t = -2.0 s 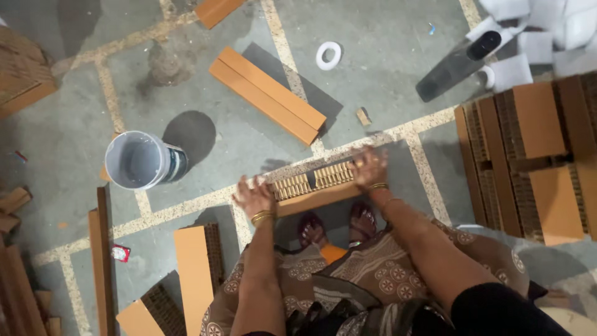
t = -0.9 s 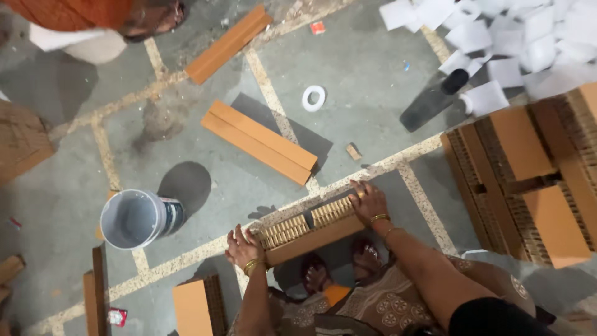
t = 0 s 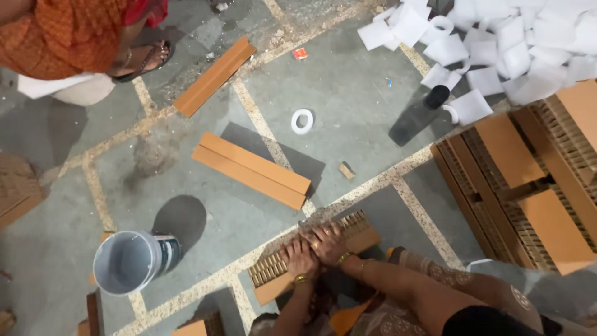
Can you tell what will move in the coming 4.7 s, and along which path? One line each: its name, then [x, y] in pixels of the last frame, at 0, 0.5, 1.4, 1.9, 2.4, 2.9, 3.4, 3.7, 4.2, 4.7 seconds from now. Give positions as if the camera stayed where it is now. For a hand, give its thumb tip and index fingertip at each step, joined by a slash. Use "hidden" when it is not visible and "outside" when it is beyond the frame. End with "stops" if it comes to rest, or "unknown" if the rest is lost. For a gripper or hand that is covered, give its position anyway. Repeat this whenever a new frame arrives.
left hand: [312, 244]/[301, 231] [304, 245]/[296, 232] [266, 254]/[256, 246] [308, 246]/[302, 235] [244, 264]/[238, 263] [248, 261]/[240, 258] [308, 249]/[301, 238] [305, 245]/[297, 235] [244, 264]/[238, 261] [288, 250]/[279, 240]
right hand: [310, 244]/[304, 230] [313, 242]/[306, 231] [341, 227]/[333, 215] [310, 244]/[304, 231] [347, 216]/[349, 201] [347, 214]/[347, 201] [309, 248]/[306, 235] [313, 246]/[309, 232] [351, 214]/[353, 199] [327, 233]/[324, 219]

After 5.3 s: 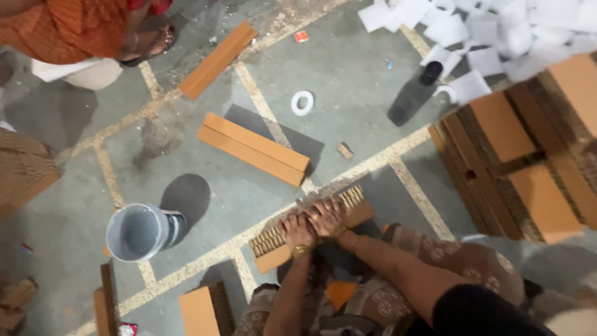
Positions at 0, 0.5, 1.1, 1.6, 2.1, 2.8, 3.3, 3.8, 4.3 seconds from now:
left hand: [309, 220]/[302, 211] [248, 234]/[240, 232] [301, 224]/[295, 213] [311, 218]/[302, 209] [251, 237]/[245, 235] [239, 240]/[247, 244] [234, 241]/[246, 248] [238, 236]/[241, 234] [238, 240]/[247, 239]
right hand: [311, 221]/[308, 208] [348, 193]/[349, 178] [313, 217]/[313, 206] [311, 218]/[306, 206] [345, 193]/[347, 180] [361, 187]/[363, 191] [362, 169]/[366, 186] [365, 173]/[368, 175] [364, 180]/[363, 181]

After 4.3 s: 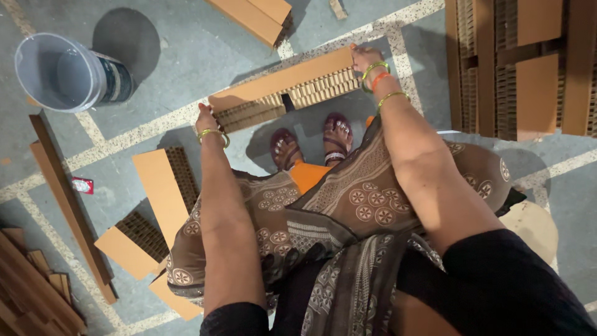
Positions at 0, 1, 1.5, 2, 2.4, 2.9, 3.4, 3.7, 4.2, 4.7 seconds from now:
long brown honeycomb cardboard block: [285, 91] [289, 97] [290, 106] stops
left hand: [197, 101]/[209, 102] [259, 73]/[255, 77] [285, 67]/[279, 72] [278, 66]/[267, 63] [212, 82]/[209, 86] [214, 87]/[215, 94] [280, 72]/[273, 68] [278, 70]/[273, 69] [212, 80]/[213, 84] [218, 78]/[217, 85]
right hand: [353, 47]/[352, 50] [291, 72]/[296, 68] [283, 71]/[285, 61] [291, 69]/[296, 65] [337, 41]/[339, 47] [337, 44]/[341, 48] [283, 71]/[288, 68] [280, 67]/[289, 65] [338, 42]/[342, 50] [336, 42]/[339, 48]

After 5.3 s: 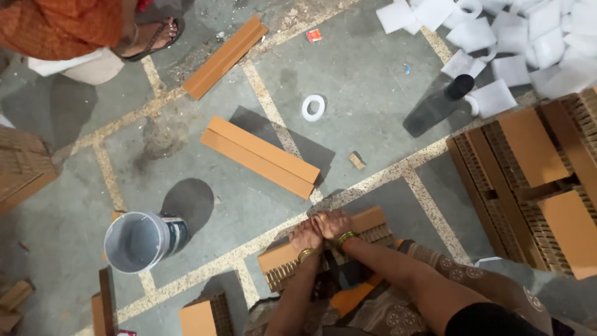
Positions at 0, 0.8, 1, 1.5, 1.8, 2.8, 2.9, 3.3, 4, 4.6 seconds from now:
long brown honeycomb cardboard block: [325, 248] [326, 249] [328, 250] [326, 249] [329, 248] [324, 246] [326, 247] [324, 245] [313, 216] [322, 246]
left hand: [314, 220]/[310, 222] [252, 239]/[256, 242] [255, 240]/[257, 242] [313, 225]/[307, 226] [315, 223]/[310, 223] [245, 241]/[253, 245] [240, 241]/[250, 244] [244, 247]/[258, 256] [222, 246]/[243, 244] [236, 251]/[242, 262]
right hand: [316, 217]/[321, 213] [364, 196]/[365, 197] [366, 196]/[368, 197] [316, 221]/[321, 217] [317, 221]/[324, 218] [362, 190]/[368, 191] [370, 180]/[374, 187] [382, 193]/[383, 203] [388, 181]/[379, 194] [382, 199]/[390, 205]

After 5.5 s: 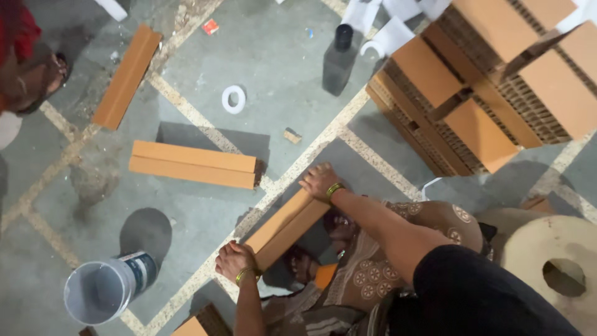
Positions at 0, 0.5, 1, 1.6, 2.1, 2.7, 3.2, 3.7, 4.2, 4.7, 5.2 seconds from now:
left hand: [234, 244]/[234, 244] [269, 216]/[264, 213] [253, 224]/[248, 227] [221, 256]/[225, 258] [249, 230]/[243, 221] [250, 221]/[243, 220] [215, 254]/[221, 255] [255, 222]/[254, 226] [268, 207]/[267, 208] [218, 264]/[220, 264] [221, 257]/[214, 255]
right hand: [303, 182]/[309, 178] [272, 221]/[276, 216] [279, 206]/[276, 194] [300, 179]/[306, 177] [276, 209]/[271, 201] [269, 207]/[267, 200] [301, 170]/[305, 169] [289, 196]/[287, 191] [274, 203]/[281, 202] [308, 177]/[313, 169] [308, 176]/[313, 166]

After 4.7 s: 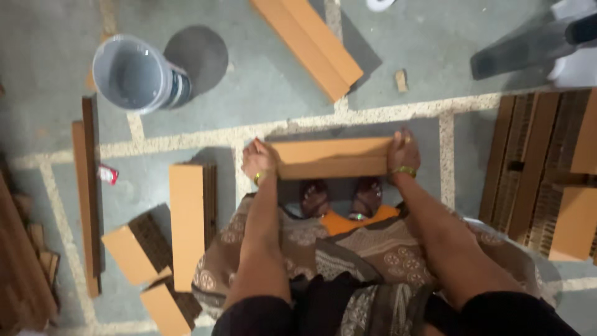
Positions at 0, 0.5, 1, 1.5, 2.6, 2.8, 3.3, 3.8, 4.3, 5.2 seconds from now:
left hand: [256, 139]/[254, 139] [265, 135]/[256, 127] [332, 147]/[328, 134] [300, 142]/[290, 144] [337, 147]/[336, 137] [339, 144]/[338, 134] [264, 140]/[249, 136] [255, 139]/[252, 138] [328, 145]/[326, 136] [270, 120]/[265, 123]
right hand: [397, 132]/[404, 128] [393, 130]/[403, 125] [334, 149]/[333, 132] [357, 143]/[358, 129] [338, 152]/[342, 139] [341, 150]/[343, 135] [377, 141]/[383, 126] [379, 139]/[383, 134] [335, 149]/[336, 140] [378, 118]/[388, 104]

